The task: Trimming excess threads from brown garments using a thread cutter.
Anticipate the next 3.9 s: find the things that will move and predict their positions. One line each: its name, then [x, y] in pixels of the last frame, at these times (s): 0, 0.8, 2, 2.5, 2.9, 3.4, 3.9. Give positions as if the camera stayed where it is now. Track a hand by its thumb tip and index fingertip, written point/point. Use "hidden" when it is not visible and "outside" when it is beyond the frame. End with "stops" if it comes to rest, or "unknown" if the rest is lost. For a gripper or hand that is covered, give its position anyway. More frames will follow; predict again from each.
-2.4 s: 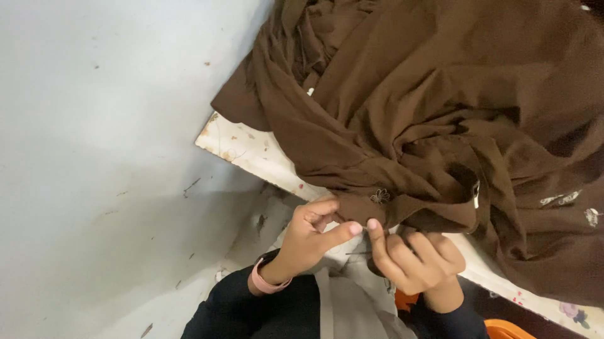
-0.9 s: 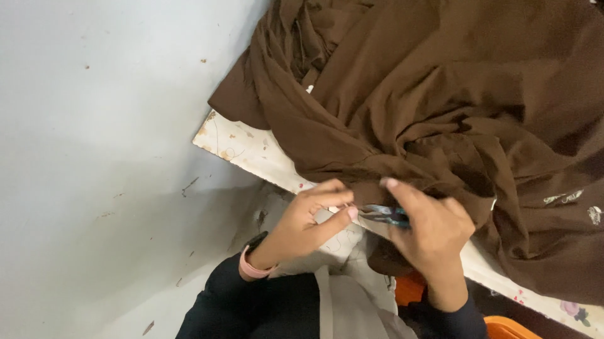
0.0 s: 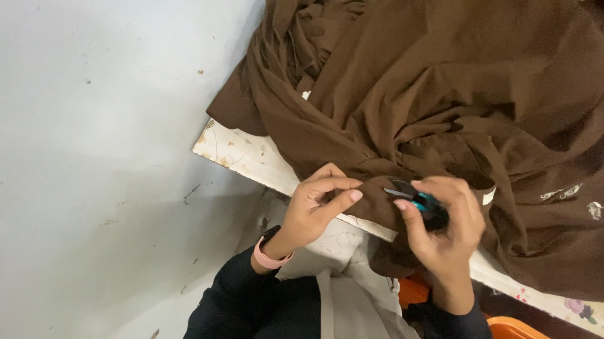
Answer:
teal and black thread cutter: [415, 199] [392, 213] [397, 227] [405, 232] [404, 232] [407, 216] [367, 243]
left hand: [358, 194]/[361, 185] [360, 211]/[354, 212] [351, 200]/[364, 200] [354, 195]/[362, 200] [354, 202]/[365, 205] [357, 197]/[362, 197] [351, 173]/[353, 169]
right hand: [397, 199]/[418, 185] [379, 216]/[383, 203] [398, 216]/[378, 205] [389, 205]/[379, 200] [392, 207]/[398, 206] [375, 219]/[403, 186] [369, 238]/[355, 212]

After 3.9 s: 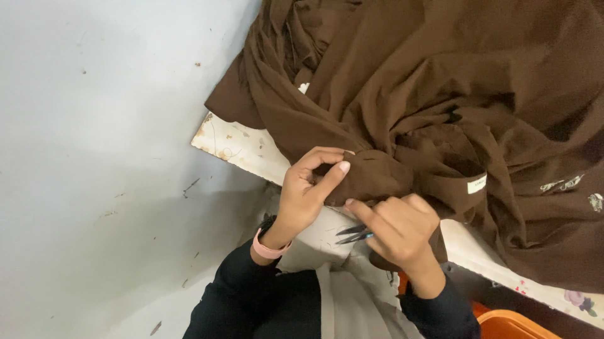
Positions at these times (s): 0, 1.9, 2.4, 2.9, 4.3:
teal and black thread cutter: [362, 234] hidden hidden hidden [594, 114]
brown garment with white flowers: [439, 127] [420, 78] [397, 53] [468, 138] [439, 138]
left hand: [347, 165]/[349, 161] [158, 35]/[211, 23] outside [341, 83]/[337, 91] [243, 143]/[232, 148]

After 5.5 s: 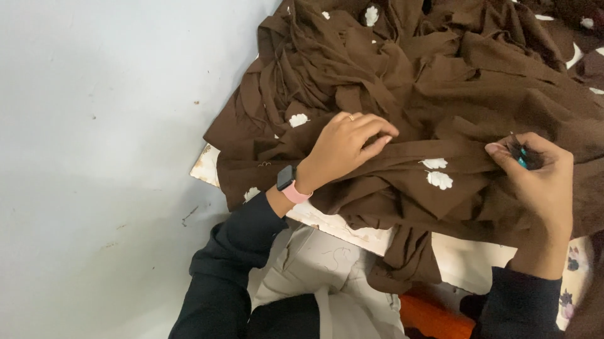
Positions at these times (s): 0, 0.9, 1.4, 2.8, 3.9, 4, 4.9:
teal and black thread cutter: [521, 156] [425, 207] [443, 217] [522, 157] [366, 190] [365, 190] [370, 198]
brown garment with white flowers: [434, 160] [423, 164] [420, 163] [420, 163] [413, 160] [415, 159] [421, 160]
left hand: [389, 138]/[393, 134] [371, 163]/[375, 164] [360, 166]/[357, 177] [256, 141]/[246, 143] [324, 184]/[334, 175] [325, 187]/[335, 178] [336, 188]/[347, 193]
right hand: [490, 147]/[495, 151] [398, 185]/[400, 190] [442, 200]/[423, 194] [491, 143]/[490, 139] [349, 190]/[359, 176] [348, 191]/[356, 177] [359, 199]/[366, 188]

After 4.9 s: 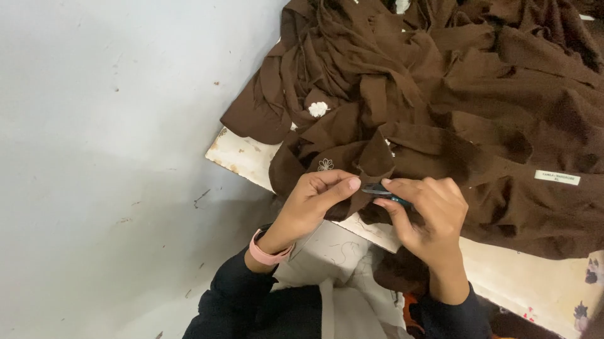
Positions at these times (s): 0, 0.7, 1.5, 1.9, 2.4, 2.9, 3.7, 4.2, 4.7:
teal and black thread cutter: [389, 194] [399, 204] [396, 204] [399, 214] [392, 213] [410, 188] [420, 194] [407, 199] [395, 198]
left hand: [354, 181]/[364, 188] [363, 193]/[370, 186] [368, 199]/[367, 186] [351, 196]/[349, 202] [355, 201]/[351, 208] [345, 174]/[349, 171] [368, 210]/[370, 180] [368, 182]/[375, 183] [370, 185]/[375, 195]
right hand: [378, 194]/[386, 184] [379, 204]/[387, 190] [373, 199]/[378, 191] [378, 217]/[389, 204] [373, 214]/[382, 202] [373, 168]/[378, 160] [384, 178]/[394, 176] [397, 201]/[412, 187] [401, 200]/[404, 195]

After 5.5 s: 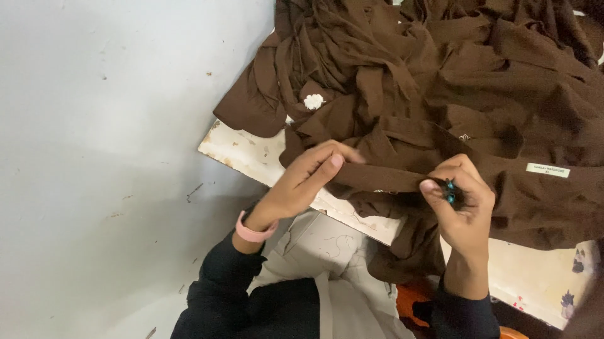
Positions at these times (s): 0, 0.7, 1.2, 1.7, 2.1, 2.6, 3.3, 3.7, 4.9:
teal and black thread cutter: [449, 192] [409, 190] [395, 190] [410, 199] [446, 186] [448, 190] [400, 202] [396, 198] [450, 208]
left hand: [341, 155]/[348, 177] [386, 202]/[362, 181] [382, 197]/[357, 183] [379, 200]/[353, 188] [365, 190]/[321, 180] [376, 204]/[341, 190] [373, 198]/[340, 188] [375, 204]/[346, 193] [367, 199]/[371, 182]
right hand: [422, 179]/[424, 184] [406, 194]/[416, 183] [398, 193]/[405, 186] [393, 200]/[414, 182] [439, 173]/[437, 166] [445, 187]/[437, 168] [396, 195]/[402, 191] [392, 195]/[401, 189] [439, 197]/[428, 197]

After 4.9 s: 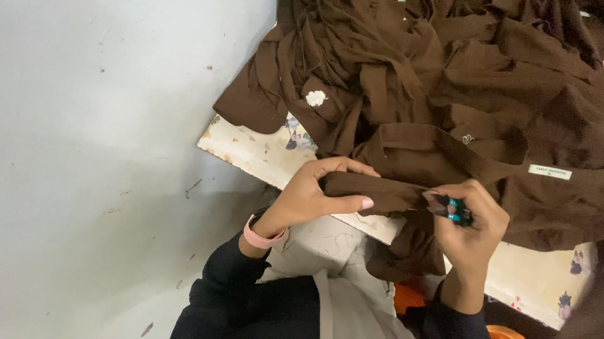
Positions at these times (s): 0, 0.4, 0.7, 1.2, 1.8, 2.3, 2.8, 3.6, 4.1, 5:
teal and black thread cutter: [453, 210] [405, 202] [393, 195] [387, 196] [416, 199] [505, 150] [489, 134] [397, 192] [408, 203] [401, 202]
left hand: [370, 200]/[375, 182] [376, 198]/[340, 189] [379, 202]/[343, 194] [375, 201]/[351, 196] [374, 203]/[356, 201] [346, 189]/[357, 176] [363, 190]/[385, 160] [365, 175]/[393, 134] [371, 196]/[398, 135] [369, 204]/[399, 136]
right hand: [442, 199]/[431, 198] [400, 197]/[411, 189] [398, 193]/[404, 186] [390, 197]/[396, 187] [397, 199]/[411, 176] [516, 157]/[501, 132] [457, 122]/[492, 107] [381, 180]/[400, 198] [378, 188]/[399, 214] [376, 196]/[390, 203]

